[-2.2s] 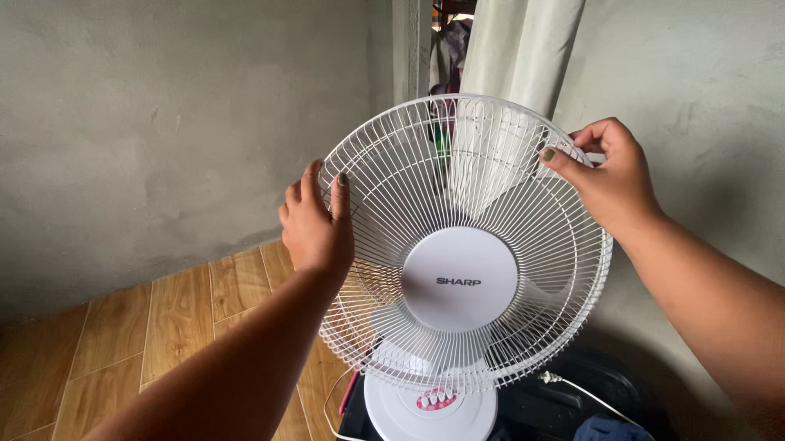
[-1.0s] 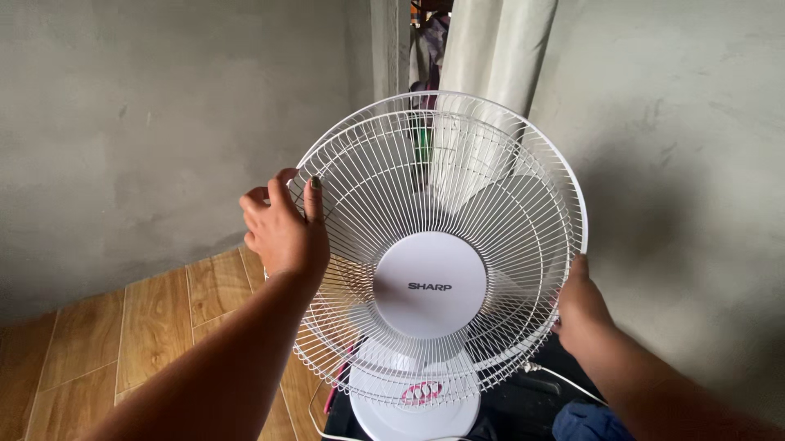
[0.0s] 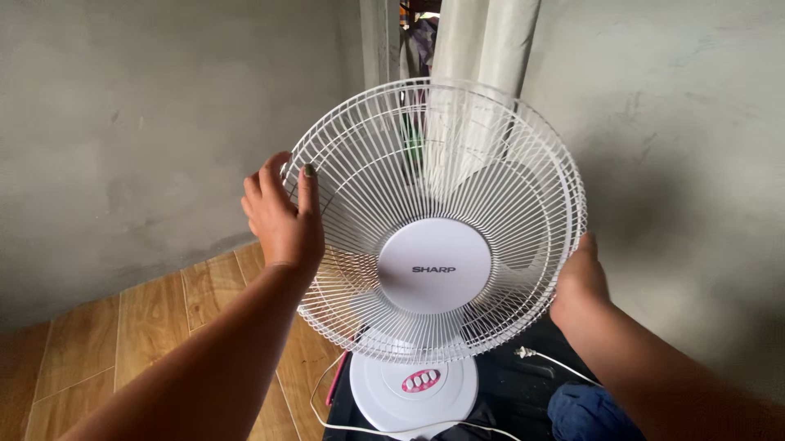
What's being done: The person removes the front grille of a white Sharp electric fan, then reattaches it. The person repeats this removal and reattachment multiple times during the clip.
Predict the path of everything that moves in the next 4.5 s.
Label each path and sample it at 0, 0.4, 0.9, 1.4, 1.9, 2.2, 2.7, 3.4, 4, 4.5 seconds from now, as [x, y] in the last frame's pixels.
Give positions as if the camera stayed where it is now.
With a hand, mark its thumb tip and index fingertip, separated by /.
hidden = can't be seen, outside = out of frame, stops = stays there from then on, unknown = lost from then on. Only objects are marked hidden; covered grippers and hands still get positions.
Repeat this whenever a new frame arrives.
white wire front fan grille with Sharp logo: [434, 265] [432, 264] [436, 265] [430, 261] [430, 258] [431, 259] [443, 258] [450, 263] [454, 268] [450, 262]
left hand: [309, 170]/[286, 156] [304, 167]/[286, 164] [332, 157]/[283, 162] [319, 146]/[279, 163] [319, 140]/[283, 159] [320, 140]/[286, 160] [323, 141]/[294, 165] [329, 143]/[301, 167] [339, 138]/[313, 152] [330, 136]/[301, 158]
right hand: [592, 232]/[559, 232] [582, 238]/[568, 246] [576, 241]/[569, 256] [505, 347]/[488, 338] [479, 355]/[466, 354] [479, 354]/[467, 355] [440, 362]/[429, 361] [437, 356]/[416, 363] [510, 332]/[478, 348] [518, 335]/[491, 356]

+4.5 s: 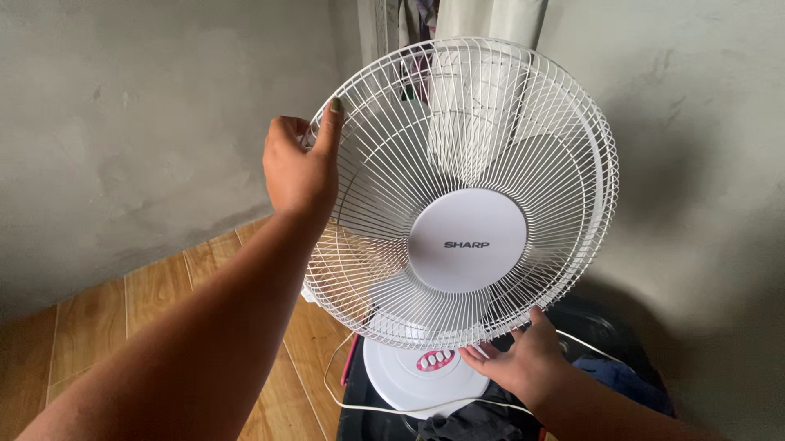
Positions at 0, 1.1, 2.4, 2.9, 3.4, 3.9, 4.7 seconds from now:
white wire front fan grille with Sharp logo: [467, 239] [470, 247] [446, 243] [473, 230] [448, 237] [445, 242] [459, 238]
left hand: [337, 106]/[305, 132] [319, 122]/[306, 148] [279, 154]/[282, 182] [329, 149]/[310, 145] [276, 214]/[291, 217] [261, 238]/[280, 249] [285, 263]/[304, 253]
right hand: [536, 310]/[508, 332] [541, 308]/[516, 334] [526, 308]/[498, 308] [527, 307]/[498, 303] [529, 313]/[497, 309] [522, 309]/[498, 308] [529, 303]/[504, 299]

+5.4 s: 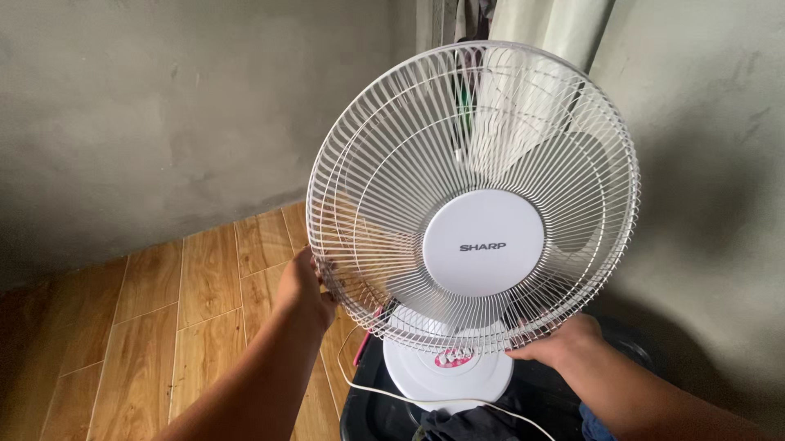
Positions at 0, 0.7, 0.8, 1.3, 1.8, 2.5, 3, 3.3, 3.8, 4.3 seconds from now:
white wire front fan grille with Sharp logo: [483, 241] [485, 245] [481, 241] [479, 248] [483, 254] [464, 233] [490, 270] [520, 343] [543, 274] [508, 256]
white plastic grille rim ring: [470, 196] [469, 198] [464, 196] [465, 197] [465, 197] [454, 196] [458, 199] [451, 199] [449, 210] [456, 212]
left hand: [310, 247]/[326, 245] [304, 237]/[328, 229] [301, 237]/[327, 229] [298, 243]/[309, 241] [297, 240]/[329, 238] [303, 233]/[311, 241] [293, 239]/[304, 241] [294, 187]/[303, 184] [335, 108]/[332, 104] [354, 112]/[347, 104]
right hand: [571, 309]/[531, 296] [603, 265]/[565, 265] [609, 279]/[567, 269] [588, 254]/[551, 266] [602, 286]/[566, 281] [597, 273]/[559, 269] [653, 264]/[623, 264] [644, 201]/[623, 213] [572, 97]/[578, 65] [526, 70]/[534, 68]

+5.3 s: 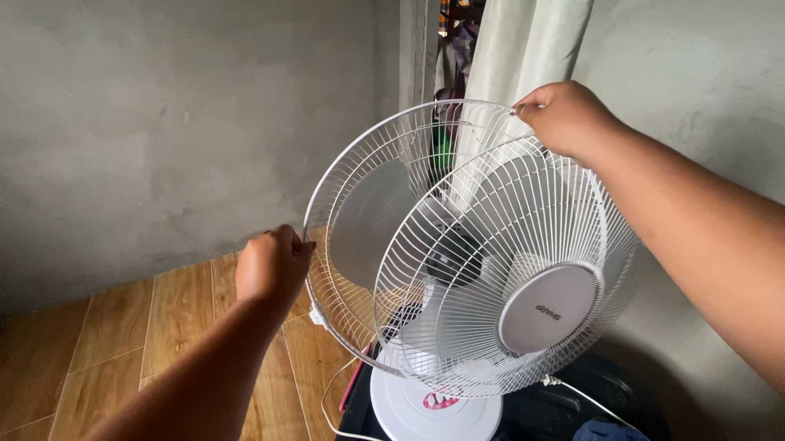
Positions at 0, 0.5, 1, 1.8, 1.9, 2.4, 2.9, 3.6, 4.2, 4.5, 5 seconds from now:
white wire front fan grille with Sharp logo: [525, 284] [521, 284] [518, 285] [555, 317] [551, 317] [541, 304] [536, 303] [540, 301] [553, 304] [554, 303] [552, 295]
white plastic grille rim ring: [455, 241] [457, 243] [453, 241] [446, 236] [446, 237] [440, 227] [450, 238] stops
left hand: [310, 244]/[295, 256] [313, 253]/[301, 257] [333, 312]/[322, 313] [346, 331]/[350, 341] [343, 324]/[348, 342] [315, 314]/[316, 314] [385, 95]/[377, 113] [419, 100]/[405, 102] [420, 106]/[418, 104] [430, 116]/[423, 100] [431, 109]/[419, 107]
right hand: [520, 111]/[518, 114] [523, 114]/[521, 115] [529, 117]/[535, 118] [575, 163]/[579, 176] [577, 166]/[582, 178] [567, 164]/[572, 166] [561, 146]/[566, 169] [546, 145]/[546, 149] [547, 145]/[546, 142] [549, 143]/[551, 141] [546, 148]/[561, 139]

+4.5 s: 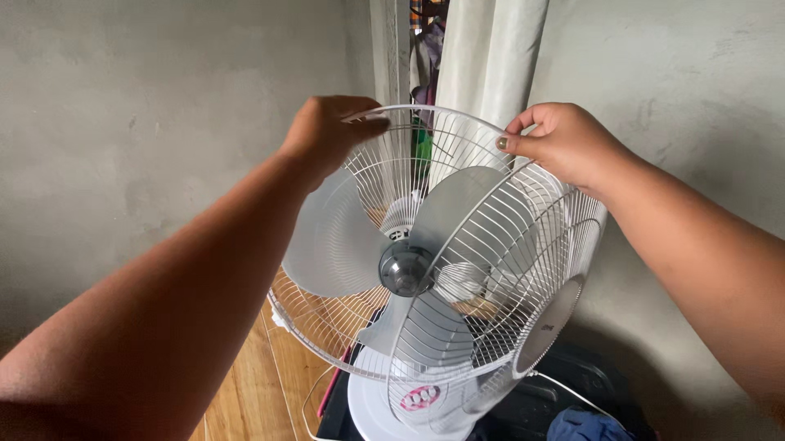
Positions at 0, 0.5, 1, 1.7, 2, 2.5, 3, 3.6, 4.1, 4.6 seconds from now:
white wire front fan grille with Sharp logo: [515, 303] [513, 294] [496, 302] [536, 336] [503, 328] [512, 324] [508, 318] [529, 373] [571, 391] [643, 392]
white plastic grille rim ring: [417, 245] [412, 243] [418, 243] [484, 285] [479, 269] [496, 242] [528, 230] [426, 303] [475, 329] [463, 299]
left hand: [382, 124]/[377, 107] [382, 117]/[373, 114] [389, 108]/[387, 106] [433, 153]/[406, 120] [454, 185]/[419, 150] [423, 131]/[393, 133] [393, 151]/[395, 151] [443, 184]/[421, 216] [487, 287]/[479, 286] [273, 294]/[285, 311]
right hand: [502, 145]/[506, 142] [501, 149]/[516, 139] [507, 160]/[517, 139] [520, 228]/[526, 202] [516, 216]/[529, 160] [526, 185]/[546, 112] [536, 184]/[550, 101] [550, 227]/[569, 244] [579, 244]/[581, 231] [637, 186]/[627, 210]

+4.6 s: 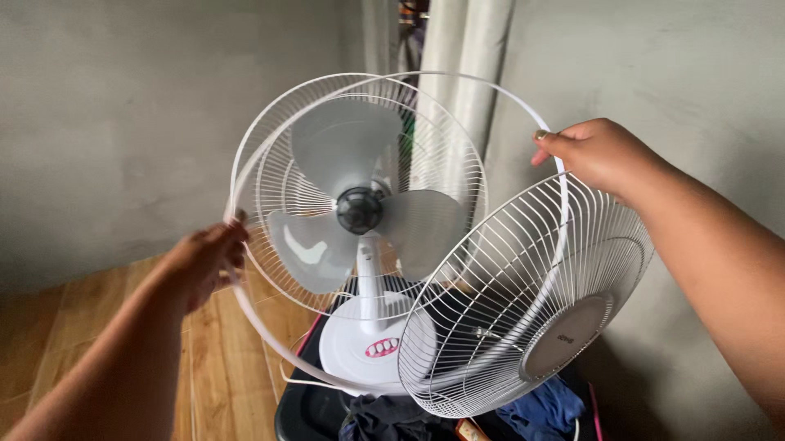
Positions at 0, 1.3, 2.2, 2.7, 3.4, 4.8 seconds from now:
white wire front fan grille with Sharp logo: [540, 311] [468, 253] [460, 245] [457, 246] [472, 287] [488, 311]
white plastic grille rim ring: [399, 233] [363, 196] [353, 191] [353, 191] [370, 193] [375, 183]
left hand: [240, 223]/[251, 241] [229, 181]/[238, 185] [242, 146]/[245, 148] [239, 150]/[239, 145] [259, 226]/[257, 230] [328, 318]/[331, 325]
right hand: [537, 138]/[536, 162] [463, 121]/[475, 126] [456, 112]/[463, 114] [458, 119]/[466, 115] [489, 177]/[501, 190] [497, 228]/[509, 243]

